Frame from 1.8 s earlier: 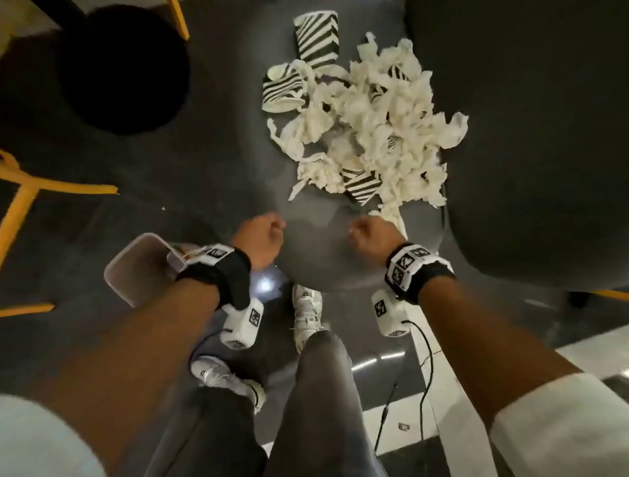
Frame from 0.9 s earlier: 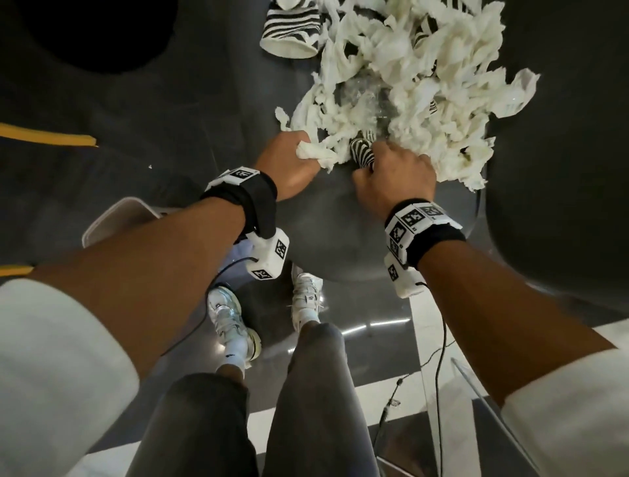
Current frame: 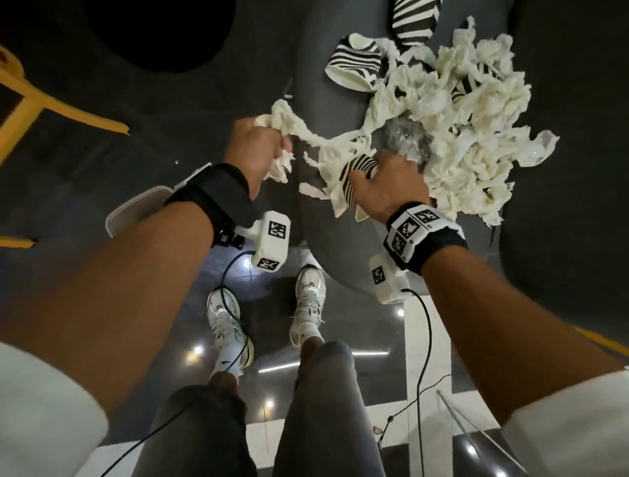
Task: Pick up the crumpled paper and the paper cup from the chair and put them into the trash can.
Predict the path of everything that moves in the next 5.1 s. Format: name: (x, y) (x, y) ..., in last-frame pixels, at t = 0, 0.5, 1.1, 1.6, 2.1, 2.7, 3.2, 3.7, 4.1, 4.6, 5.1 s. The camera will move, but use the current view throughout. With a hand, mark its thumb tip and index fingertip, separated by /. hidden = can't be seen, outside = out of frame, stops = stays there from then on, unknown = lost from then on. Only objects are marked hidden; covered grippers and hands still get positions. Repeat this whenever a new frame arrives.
crushed zebra-striped paper cup: (359, 180) (221, 204) (175, 223) (175, 223) (175, 223) (175, 223) (175, 223) hidden hidden hidden hidden
torn white tissue: (280, 133) (125, 215) (126, 231) (126, 231) (126, 231) (126, 231) (126, 231) hidden hidden hidden hidden
long crumpled white tissue: (334, 165) (334, 165) (334, 165) (334, 165) (355, 192) (263, 203) (131, 271) (148, 223) hidden hidden hidden
small white tissue wad: (439, 230) (439, 230) (439, 230) (439, 230) (423, 227) (304, 201) (167, 236) (159, 216) hidden hidden hidden
flattened zebra-striped paper cup: (355, 65) (355, 65) (355, 65) (355, 65) (355, 65) (355, 65) (355, 65) (355, 65) (355, 65) (364, 71) (340, 91)
zebra-striped paper cup: (416, 18) (416, 18) (416, 18) (416, 18) (416, 18) (416, 18) (416, 18) (416, 18) (416, 18) (416, 18) (407, 5)
left hand: (276, 157)/(288, 152) (135, 227)/(141, 223) (126, 248)/(124, 248) (302, 191)/(297, 155) (351, 201)/(355, 202) (263, 183)/(258, 200) (124, 262)/(127, 259) (138, 239)/(141, 236) (262, 153)/(274, 146) (361, 84)/(378, 45) (337, 104)/(348, 61)
right hand: (355, 171)/(370, 176) (177, 204)/(194, 190) (172, 248)/(183, 249) (360, 188)/(355, 191) (416, 240)/(432, 220) (308, 214)/(313, 210) (160, 252)/(170, 247) (188, 229)/(197, 237) (338, 148)/(335, 150) (411, 46)/(407, 48) (390, 40)/outside

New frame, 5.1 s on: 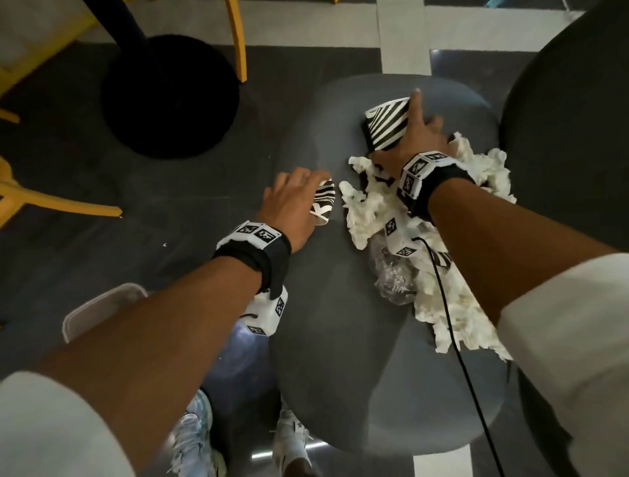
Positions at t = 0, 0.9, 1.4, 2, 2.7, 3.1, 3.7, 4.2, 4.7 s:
flattened zebra-striped paper cup: (320, 201) (102, 377) hidden hidden hidden hidden hidden hidden hidden
zebra-striped paper cup: (389, 123) (117, 339) hidden hidden hidden hidden hidden hidden hidden
striped paper cup wrapped in tissue: hidden hidden hidden (475, 229) (345, 209) (207, 271) (68, 341) (86, 357) hidden
clear plastic wrap with tissue: (393, 272) (393, 272) (393, 272) (388, 277) (381, 282) (380, 271) (40, 311) (103, 330) (106, 336)
left hand: (313, 219)/(325, 178) (86, 373)/(89, 360) (117, 338)/(131, 336) (508, 280)/(539, 223) (305, 182)/(318, 184) (168, 246)/(180, 246) (22, 329)/(34, 324) (81, 343)/(89, 337) (93, 334)/(98, 332)
right hand: (372, 157)/(418, 95) (87, 377)/(135, 316) (169, 333)/(186, 320) (445, 310)/(442, 311) (379, 294)/(411, 244) (407, 284)/(412, 255) (78, 317)/(89, 295) (113, 335)/(136, 312) (142, 335)/(141, 335)

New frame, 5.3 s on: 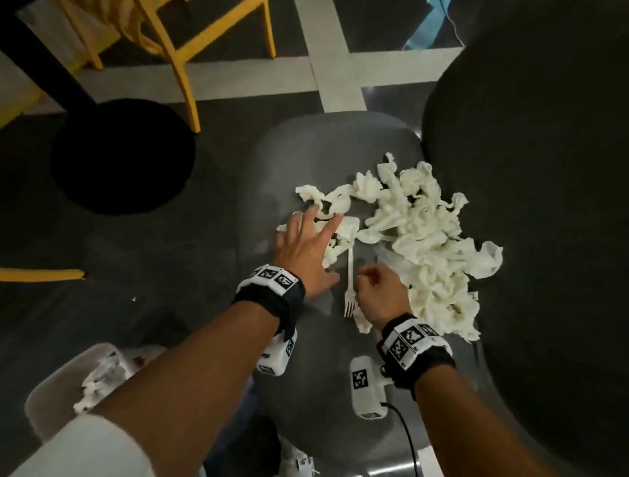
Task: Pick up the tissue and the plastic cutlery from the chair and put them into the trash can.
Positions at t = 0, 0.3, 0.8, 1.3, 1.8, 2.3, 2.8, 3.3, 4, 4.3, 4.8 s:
tissue bunch with plastic spoon: (324, 224) (326, 236) (276, 233) (207, 266) (124, 313) (68, 409) (92, 396) stops
white plastic fork: (350, 280) (352, 276) (316, 289) (242, 303) (166, 317) hidden hidden hidden hidden hidden hidden
round white tissue wad: hidden (378, 222) (378, 222) (378, 222) (378, 222) (378, 222) (378, 222) (378, 222) (368, 261) (330, 233) (272, 257)
large crumpled white tissue: (418, 226) (418, 226) (418, 226) (418, 226) (418, 226) (418, 226) (418, 226) (418, 226) (416, 227) (400, 231) (369, 250)
left hand: (336, 276)/(337, 218) (310, 271)/(324, 258) (249, 247)/(256, 239) (166, 291)/(170, 295) (87, 329)/(102, 319) (63, 415)/(60, 398) (69, 412)/(82, 406) (298, 280)/(305, 257) (367, 257)/(373, 248) (331, 243)/(337, 232) (278, 267)/(282, 251)
right hand: (358, 278)/(355, 274) (340, 272)/(356, 265) (308, 279)/(317, 284) (244, 278)/(225, 244) (151, 311)/(144, 300) (85, 419)/(79, 378) (109, 401)/(102, 396) (341, 293)/(332, 292) (399, 240)/(421, 203) (403, 223)/(402, 211) (377, 213)/(358, 214)

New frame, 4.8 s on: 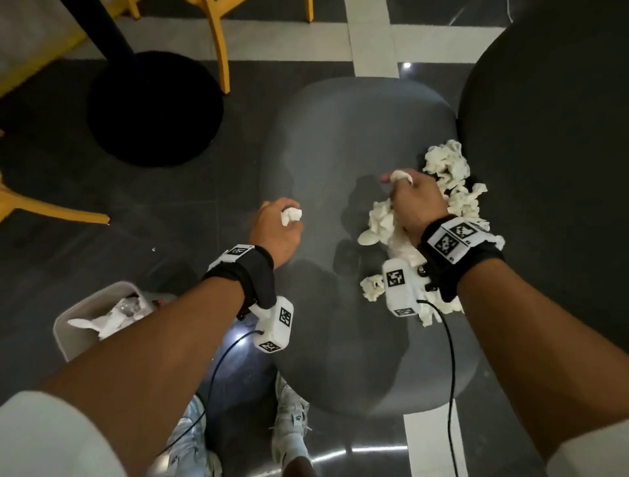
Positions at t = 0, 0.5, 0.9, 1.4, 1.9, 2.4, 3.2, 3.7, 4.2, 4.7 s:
round white tissue wad: (291, 215) (203, 242) (127, 266) (23, 298) (60, 339) hidden hidden hidden hidden hidden
large crumpled white tissue: (387, 218) (274, 216) (190, 252) (46, 310) (86, 343) (98, 342) hidden hidden hidden hidden
white tissue with translucent plastic: (414, 251) (414, 251) (414, 251) (414, 251) (414, 251) (414, 251) (437, 251) (390, 252) (318, 215) (94, 319)
left hand: (296, 223)/(301, 209) (279, 255)/(279, 200) (213, 255)/(218, 261) (40, 323)/(48, 308) (65, 365)/(79, 347) (102, 322)/(111, 320) (413, 258)/(436, 218) (354, 246)/(365, 234) (272, 238)/(281, 233) (75, 349)/(84, 341)
right hand: (401, 180)/(382, 180) (285, 182)/(262, 183) (194, 217)/(194, 219) (44, 291)/(56, 295) (107, 348)/(117, 338) (201, 289)/(190, 285) (461, 254)/(474, 230) (437, 256)/(423, 244) (349, 221)/(343, 214) (73, 317)/(66, 318)

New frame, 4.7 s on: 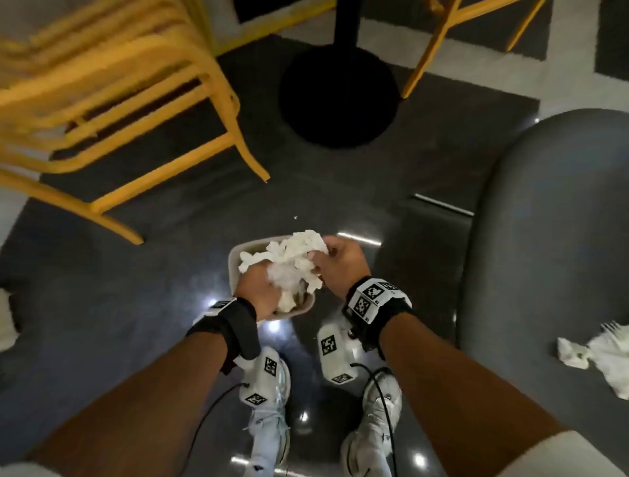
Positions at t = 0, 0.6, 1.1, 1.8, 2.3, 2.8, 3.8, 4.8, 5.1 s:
white tissue with translucent plastic: (290, 262) (269, 274) (266, 266) (266, 266) (266, 266) (266, 266) hidden hidden hidden
tissue with plastic fork: (613, 354) (613, 354) (613, 354) outside (597, 290) (544, 273) (316, 249) (280, 262) hidden
white plastic spoon with tissue scrap: outside outside outside outside outside outside (339, 246) hidden hidden
left hand: (280, 282)/(286, 278) (249, 291)/(247, 275) (359, 267)/(370, 262) (621, 380)/outside (588, 288)/(605, 274) (528, 276)/(541, 258) (316, 264)/(309, 253) (297, 285)/(295, 283) (467, 285)/(476, 283)
right hand: (308, 255)/(304, 253) (282, 280)/(280, 274) (440, 276)/(441, 271) outside outside outside (344, 260)/(345, 245) (361, 285)/(356, 278) (556, 325)/(552, 314)

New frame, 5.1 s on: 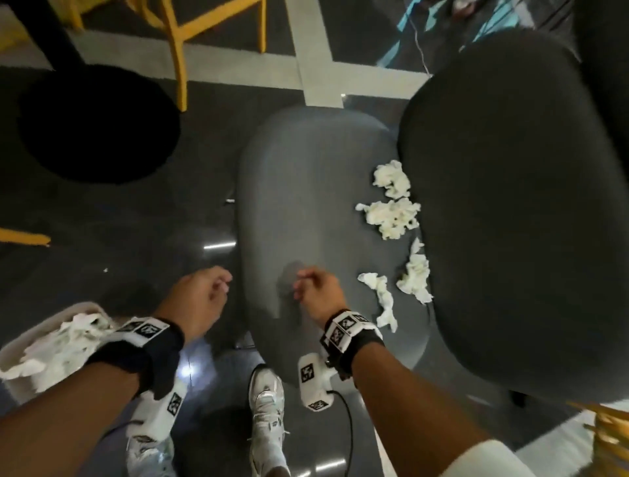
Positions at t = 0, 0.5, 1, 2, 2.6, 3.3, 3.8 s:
twisted white tissue strip: (380, 298) (393, 308) (351, 282) (66, 356) (44, 368) hidden hidden
oblong crumpled white tissue: (415, 274) (415, 274) (408, 277) (102, 351) (65, 372) hidden hidden
left hand: (222, 290)/(231, 284) (404, 324)/(405, 291) (341, 284)/(359, 285) (63, 360)/(47, 357) (37, 381)/(12, 366) (216, 262)/(224, 258) (381, 197)/(390, 181)
right hand: (306, 286)/(295, 281) (422, 259)/(413, 253) (406, 295)/(409, 263) (86, 359)/(97, 345) (53, 362)/(77, 345) (309, 255)/(307, 250) (384, 217)/(412, 202)

